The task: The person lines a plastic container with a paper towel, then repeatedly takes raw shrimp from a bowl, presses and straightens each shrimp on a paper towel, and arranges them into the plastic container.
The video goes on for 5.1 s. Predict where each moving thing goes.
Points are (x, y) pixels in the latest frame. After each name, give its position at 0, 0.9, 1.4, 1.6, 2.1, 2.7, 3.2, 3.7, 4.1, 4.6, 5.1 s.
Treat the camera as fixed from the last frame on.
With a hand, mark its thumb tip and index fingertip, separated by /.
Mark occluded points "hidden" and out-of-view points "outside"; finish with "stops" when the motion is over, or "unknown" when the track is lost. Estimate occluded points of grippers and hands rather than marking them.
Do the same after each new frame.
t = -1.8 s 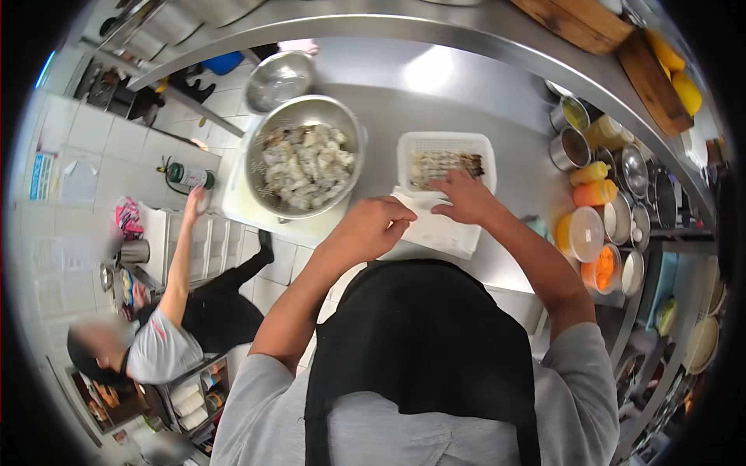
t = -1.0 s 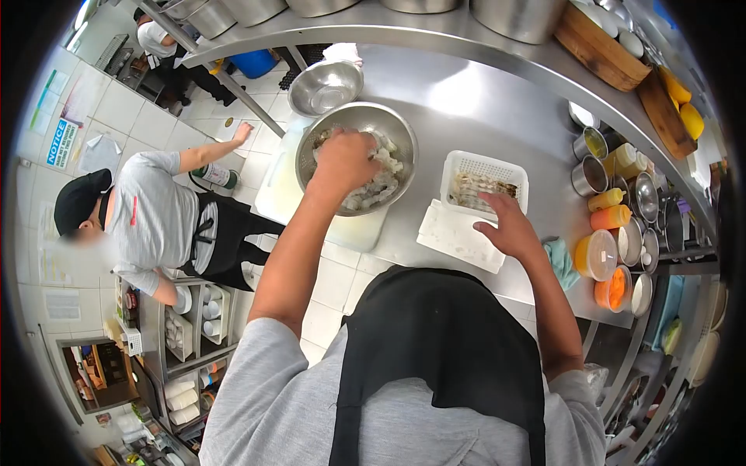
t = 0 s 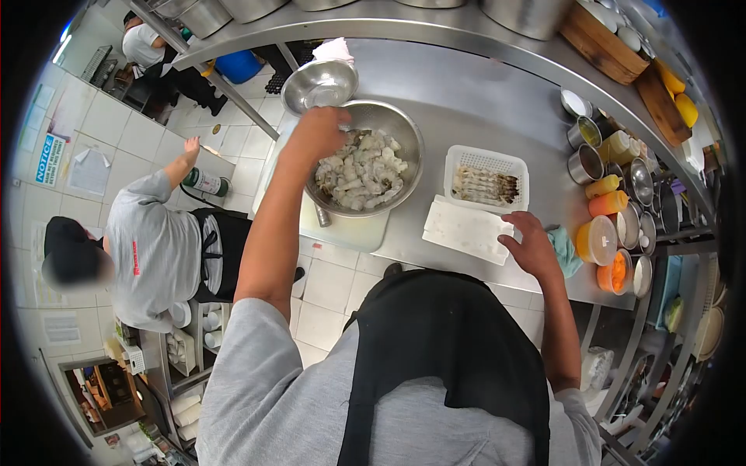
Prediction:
raw shrimp with dark tail: hidden hidden (368, 131) (357, 130) (430, 133) (465, 232) (476, 237) stops
left hand: (339, 135)/(348, 121) (346, 136)/(351, 134) (353, 140)/(354, 130) (357, 132)/(353, 127) (436, 141)/(435, 129) (456, 237)/(456, 228) (474, 241)/(476, 236) (475, 241)/(477, 237) (466, 239)/(468, 231) stops
right hand: (503, 239)/(507, 219) (493, 245)/(497, 225) (479, 237)/(480, 218) (485, 239)/(486, 220) (470, 207)/(473, 168) (476, 240)/(477, 229) (484, 243)/(483, 240) (488, 246)/(485, 242) (478, 242)/(478, 236) stops

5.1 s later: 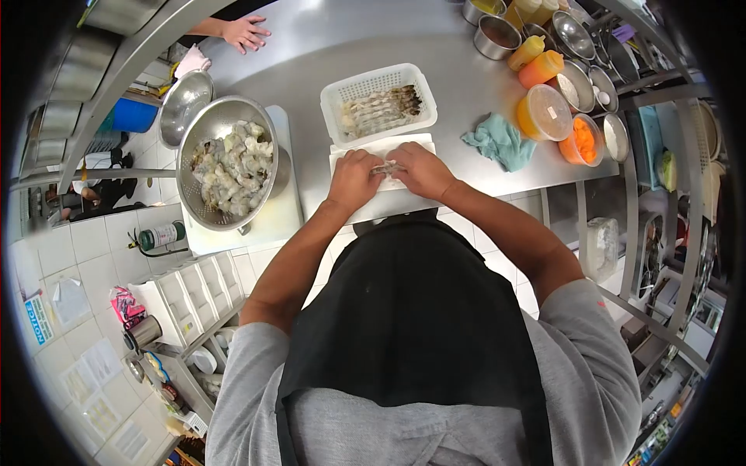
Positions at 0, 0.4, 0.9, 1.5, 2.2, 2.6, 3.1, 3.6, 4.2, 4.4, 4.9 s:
raw shrimp with dark tail: (386, 169) (390, 168) (378, 172) (373, 168) (360, 171) (369, 170) (382, 169) (387, 169) (368, 173) (367, 173) (378, 174)
left hand: (381, 173)/(380, 169) (388, 173)/(387, 168) (372, 177)/(372, 172) (370, 176)/(368, 171) (358, 177)/(355, 176) (356, 173)/(354, 172) (366, 180)/(362, 166) (378, 180)/(373, 169) (356, 182)/(354, 174) stops
right hand: (395, 172)/(396, 169) (397, 171)/(398, 167) (384, 174)/(384, 168) (384, 174)/(381, 169) (366, 178)/(369, 176) (369, 179)/(369, 178) (406, 172)/(402, 163) (407, 171)/(406, 167) (384, 172)/(383, 169) (385, 174)/(383, 171) (406, 169)/(401, 163)

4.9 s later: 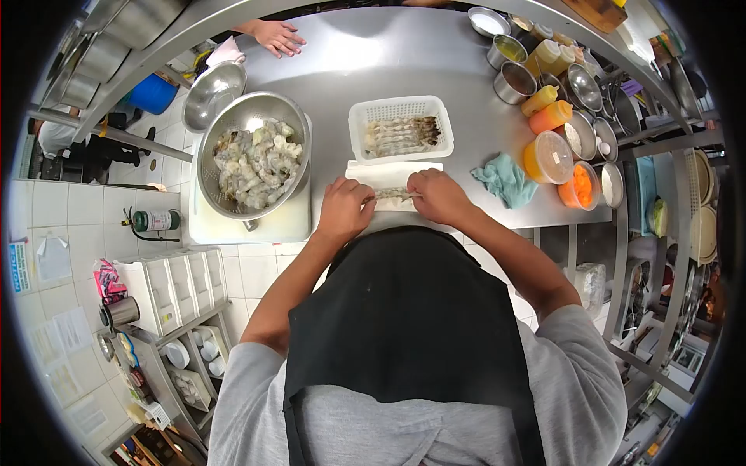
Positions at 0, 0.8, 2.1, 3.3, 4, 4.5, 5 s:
raw shrimp with dark tail: (393, 193) (396, 135) (388, 148) stops
left hand: (371, 199)/(369, 195) (368, 150)/(375, 151) (215, 180)/(212, 159) (384, 196)/(388, 183) (391, 198)/(398, 187) (398, 197)/(401, 188) (398, 197)/(396, 196)
right hand: (419, 193)/(415, 186) (421, 139)/(418, 140) (416, 165)/(414, 154) (406, 198)/(400, 188) (407, 200)/(406, 189) (410, 198)/(410, 190) (413, 197)/(410, 196)

